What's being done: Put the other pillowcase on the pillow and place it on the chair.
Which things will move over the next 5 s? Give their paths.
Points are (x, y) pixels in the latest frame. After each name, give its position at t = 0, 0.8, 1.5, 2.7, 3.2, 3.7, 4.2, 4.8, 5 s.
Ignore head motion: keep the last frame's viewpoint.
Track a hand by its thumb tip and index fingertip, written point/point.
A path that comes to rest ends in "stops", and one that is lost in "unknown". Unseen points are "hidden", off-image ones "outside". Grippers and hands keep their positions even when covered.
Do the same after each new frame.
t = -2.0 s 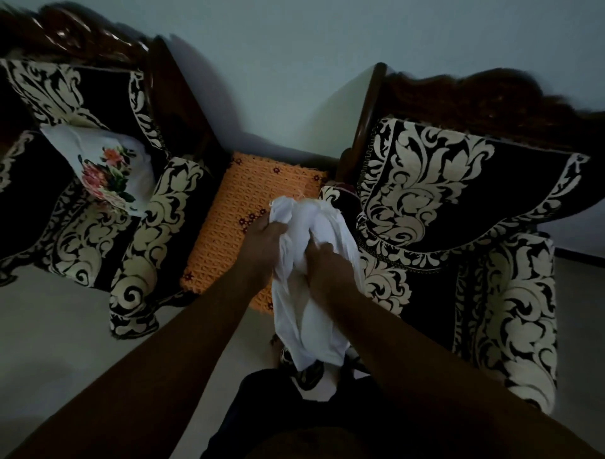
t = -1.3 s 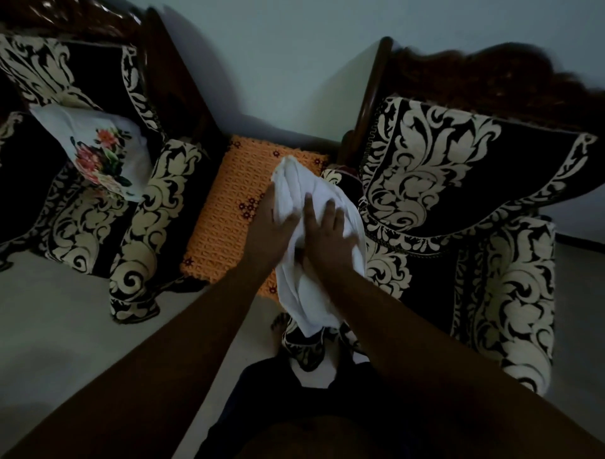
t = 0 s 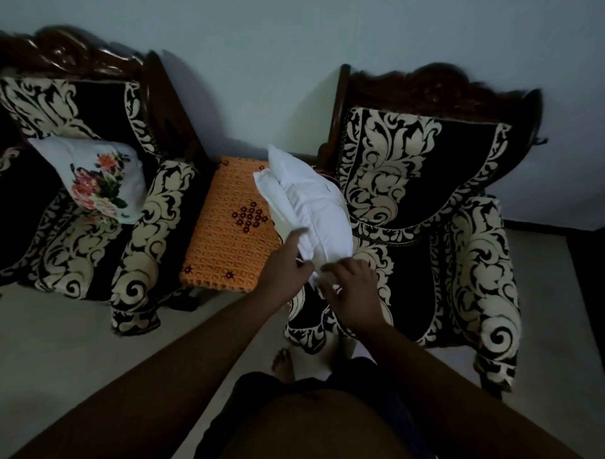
pillow in white floral pillowcase: (307, 216) (342, 216) (338, 210) (325, 220) (327, 215) (339, 205) (358, 205) (401, 277) (397, 270)
left hand: (311, 263)/(307, 228) (360, 239)/(347, 244) (299, 192)/(304, 169) (306, 172)/(309, 166) (315, 167)/(322, 161) (341, 173)/(344, 166) (350, 157)/(340, 150) (371, 234)/(356, 231) (377, 233)/(355, 221)
right hand: (320, 280)/(324, 266) (378, 243)/(382, 257) (375, 223)/(386, 223) (325, 196)/(313, 195) (353, 197)/(354, 208) (373, 184)/(384, 187) (414, 203)/(413, 204) (427, 246)/(427, 244) (421, 239)/(425, 232)

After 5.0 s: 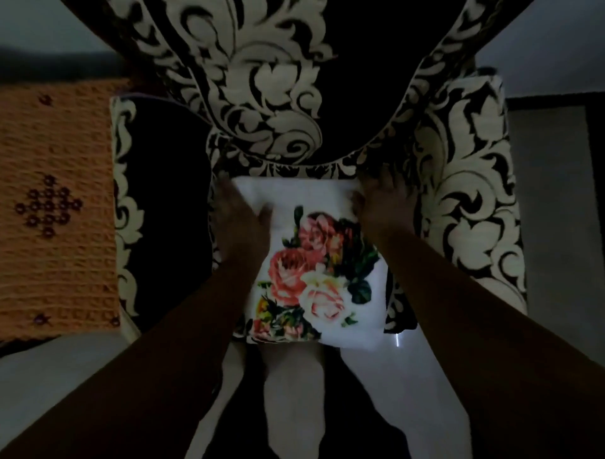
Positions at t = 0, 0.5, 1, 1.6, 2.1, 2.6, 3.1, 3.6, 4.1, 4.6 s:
pillow in white floral pillowcase: (314, 260) (306, 247) (315, 247) (312, 249) (298, 243) (311, 243) (322, 241) (310, 240) (317, 245) (314, 249)
left hand: (267, 201)/(225, 182) (295, 248)/(281, 218) (328, 222)/(316, 187) (303, 215)/(293, 183) (275, 234)/(266, 213) (311, 242)/(300, 216) (328, 246)/(320, 219) (301, 238)/(291, 211) (313, 274)/(302, 241) (284, 231)/(247, 213)
right hand: (354, 191)/(362, 172) (301, 238)/(314, 209) (322, 206)/(329, 184) (327, 219)/(335, 192) (276, 222)/(299, 190) (312, 234)/(334, 203) (327, 237)/(349, 207) (299, 229)/(323, 197) (322, 274)/(343, 241) (346, 236)/(386, 217)

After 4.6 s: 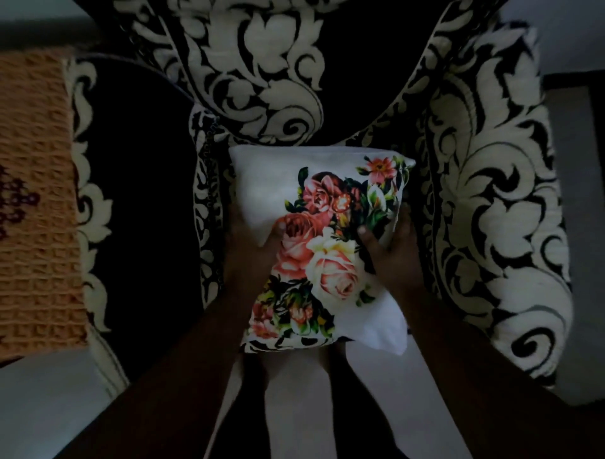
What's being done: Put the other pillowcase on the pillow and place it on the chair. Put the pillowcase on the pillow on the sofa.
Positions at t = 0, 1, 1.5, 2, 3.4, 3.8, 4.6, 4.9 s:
pillow in white floral pillowcase: (321, 241) (321, 91) (319, 93) (347, 77) hidden hidden hidden hidden
left hand: (285, 222)/(240, 203) (288, 129)/(206, 77) (286, 135)/(213, 82) (279, 189)/(196, 159) unknown
right hand: (359, 225)/(402, 202) (366, 119)/(421, 57) (352, 120)/(411, 66) (436, 184)/(460, 160) unknown

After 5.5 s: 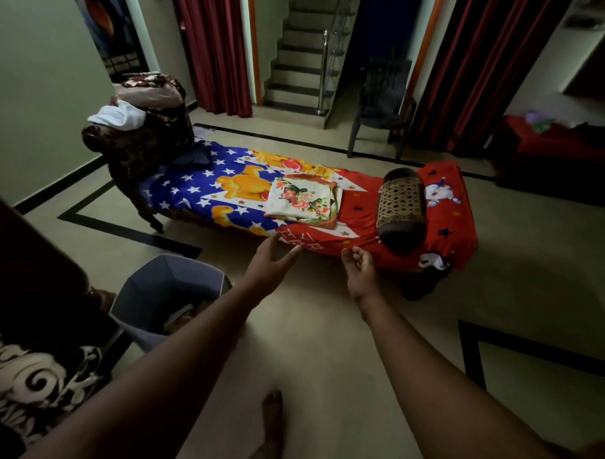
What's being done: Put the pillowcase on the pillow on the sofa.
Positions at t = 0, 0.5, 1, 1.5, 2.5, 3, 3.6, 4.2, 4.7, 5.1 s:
white floral pillowcase: (300, 200) (300, 200) (300, 200) (300, 200) (298, 186) (296, 160) (303, 157) (291, 207) (252, 276) (202, 333)
left hand: (305, 246)/(290, 232) (295, 186)/(285, 183) (300, 167)/(286, 169) (284, 176)/(279, 180) (282, 183)/(281, 188) (289, 151)/(290, 151) (290, 135)/(290, 135) (262, 182)/(241, 171) (202, 268)/(200, 274) (164, 349)/(104, 372)
right hand: (343, 250)/(351, 249) (335, 198)/(342, 202) (334, 174)/(336, 178) (311, 179)/(314, 183) (290, 185)/(296, 188) (300, 158)/(295, 156) (299, 134)/(295, 133) (254, 185)/(243, 186) (204, 256)/(194, 252) (145, 352)/(147, 337)

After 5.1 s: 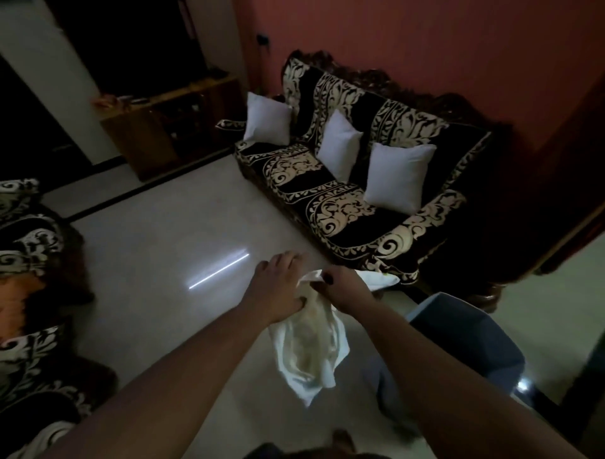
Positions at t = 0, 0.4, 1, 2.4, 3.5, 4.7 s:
white floral pillowcase: (312, 336) (292, 266) (278, 212) (299, 150) (328, 142) (351, 147)
left hand: (305, 296)/(304, 255) (278, 216)/(284, 217) (264, 198)/(258, 200) (285, 135)/(282, 138) (309, 128)/(308, 131) (337, 143)/(335, 149)
right hand: (313, 284)/(326, 288) (287, 252)/(303, 245) (301, 197)/(306, 192) (320, 145)/(326, 146) (351, 143)/(353, 143) (386, 168)/(403, 152)

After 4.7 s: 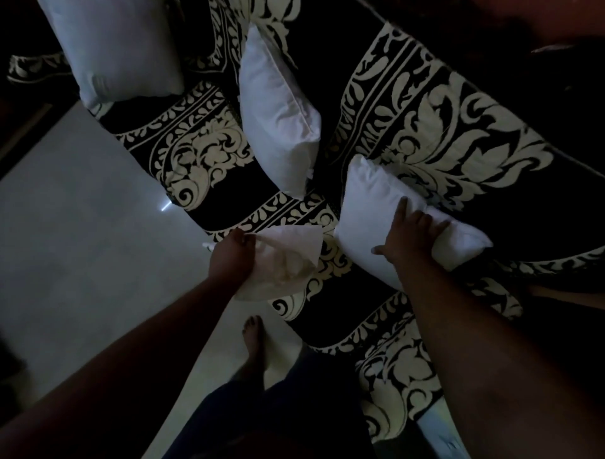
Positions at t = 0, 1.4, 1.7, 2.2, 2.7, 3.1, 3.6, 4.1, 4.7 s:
white floral pillowcase: (279, 260) (109, 296) (42, 320) outside outside outside outside (51, 347) (21, 430)
plain white pillow: (397, 227) (252, 299) (184, 327) (134, 368) (153, 377) (198, 367) (167, 384) (172, 379) (182, 394)
left hand: (248, 234)/(247, 238) (48, 261)/(68, 261) outside outside outside outside/(71, 424) outside/(101, 425) (19, 394)/(23, 355) outside
right hand: (367, 251)/(409, 200) (203, 361)/(215, 312) (125, 442)/(143, 377) outside outside (91, 424)/(112, 371) (78, 433)/(79, 415) (108, 434)/(93, 430) (128, 402)/(116, 388)

